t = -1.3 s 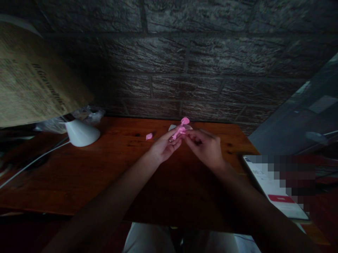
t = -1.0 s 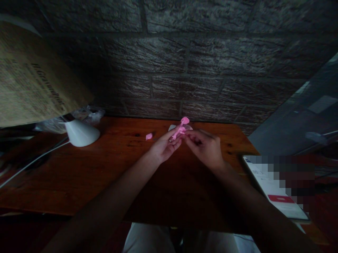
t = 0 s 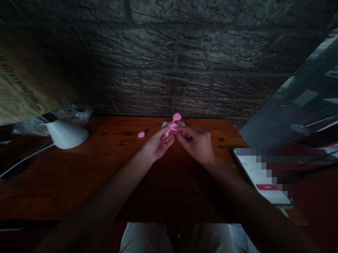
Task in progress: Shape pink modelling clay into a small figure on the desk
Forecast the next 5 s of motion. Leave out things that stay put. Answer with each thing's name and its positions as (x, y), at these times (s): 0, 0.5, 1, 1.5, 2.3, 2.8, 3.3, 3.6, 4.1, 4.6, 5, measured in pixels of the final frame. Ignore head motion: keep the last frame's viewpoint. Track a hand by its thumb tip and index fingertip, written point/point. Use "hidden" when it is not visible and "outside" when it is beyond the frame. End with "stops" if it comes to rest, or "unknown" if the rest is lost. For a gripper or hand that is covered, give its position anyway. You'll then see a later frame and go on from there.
right hand: (178, 133)/(174, 130) (178, 133)/(173, 130) (183, 128)/(180, 127) (181, 130)/(175, 127) stops

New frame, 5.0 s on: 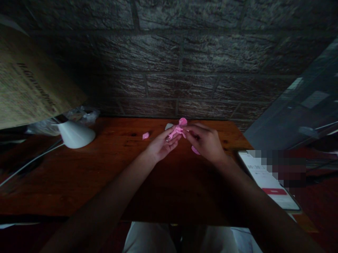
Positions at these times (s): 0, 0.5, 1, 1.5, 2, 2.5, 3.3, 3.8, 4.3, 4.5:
pink clay figure: (178, 129) (179, 130) (176, 128) (177, 135) (172, 125) (173, 126) (174, 127) (175, 128) (174, 126) (173, 125)
left hand: (176, 127)/(177, 128) (177, 127)/(177, 129) (173, 125)/(174, 126) (177, 142)/(175, 130) (169, 124)/(169, 124) (169, 125)/(171, 124) (171, 125)/(172, 125) (171, 126)/(173, 126) (170, 125)/(171, 125) (169, 127)/(168, 126)
right hand: (184, 132)/(178, 129) (185, 132)/(179, 130) (189, 128)/(184, 126) (195, 124)/(191, 125) (186, 131)/(184, 130) (179, 135)/(177, 133) (179, 137)/(176, 132) (180, 134)/(178, 135) (182, 132)/(178, 130) (186, 125)/(183, 131)

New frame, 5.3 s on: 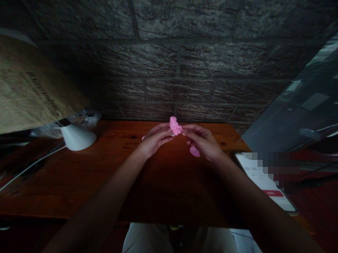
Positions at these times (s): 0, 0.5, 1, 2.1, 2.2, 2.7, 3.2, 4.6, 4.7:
left hand: (171, 131)/(171, 125) (175, 133)/(174, 125) (176, 136)/(174, 126) (174, 133)/(172, 129) (174, 133)/(173, 129) (175, 133)/(173, 129) (176, 136)/(174, 127) (175, 133)/(173, 127) (174, 133)/(173, 127)
right hand: (182, 132)/(180, 129) (182, 132)/(180, 130) (183, 130)/(182, 130) (185, 127)/(182, 129) (185, 128)/(181, 129) (182, 129)/(178, 130) (183, 131)/(181, 130) (187, 125)/(184, 128) (187, 127)/(183, 128)

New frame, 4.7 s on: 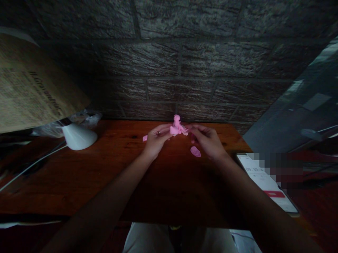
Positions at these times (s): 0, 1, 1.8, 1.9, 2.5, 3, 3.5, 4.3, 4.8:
pink clay figure: (177, 127) (176, 127) (175, 126) (176, 127) (184, 140) (183, 143) (184, 143) (184, 145) (184, 146)
left hand: (175, 133)/(174, 127) (176, 132)/(175, 129) (174, 131)/(172, 125) (175, 132)/(172, 125) (181, 144)/(182, 138) (178, 147)/(180, 139) (179, 146)/(181, 140) (179, 146)/(180, 141) (182, 144)/(183, 141)
right hand: (188, 127)/(184, 129) (185, 133)/(180, 131) (185, 134)/(185, 125) (188, 129)/(187, 126) (185, 131)/(184, 130) (184, 135)/(181, 133) (185, 135)/(182, 135) (184, 140)/(182, 138) (183, 137)/(182, 139)

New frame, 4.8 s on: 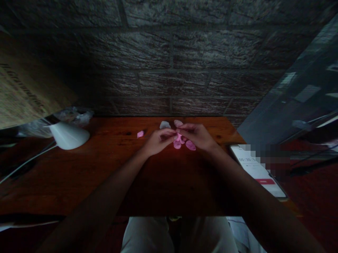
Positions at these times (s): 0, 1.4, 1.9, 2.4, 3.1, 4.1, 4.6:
pink clay figure: (178, 140) (171, 131) (172, 133) (172, 133) stops
left hand: (177, 137)/(178, 135) (171, 130)/(169, 126) (171, 132)/(169, 127) stops
right hand: (177, 131)/(176, 133) (177, 135)/(175, 133) (175, 135)/(172, 136) (174, 139)/(170, 138) (174, 137)/(172, 139) (178, 133)/(176, 136) (174, 133)/(173, 129)

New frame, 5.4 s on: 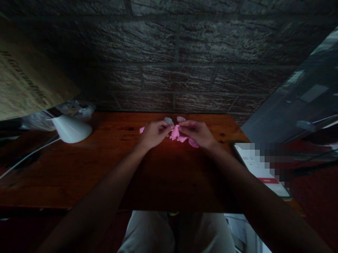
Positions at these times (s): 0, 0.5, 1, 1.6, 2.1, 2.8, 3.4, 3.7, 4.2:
pink clay figure: (176, 134) (177, 134) (174, 133) (171, 125) (171, 125) (169, 121) (170, 122) (171, 127) (169, 123)
left hand: (172, 127)/(172, 129) (175, 135)/(176, 128) (172, 133)/(173, 127) (169, 124)/(168, 120) (170, 124)/(168, 120) (166, 119)/(164, 117) (168, 121)/(165, 118) (172, 128)/(170, 122) (166, 120)/(165, 119)
right hand: (178, 129)/(177, 127) (178, 130)/(175, 128) (174, 143)/(176, 148) (176, 133)/(173, 134) (177, 133)/(173, 135) (176, 131)/(173, 130) (177, 130)/(174, 131) (180, 124)/(179, 131) (175, 130)/(173, 131)

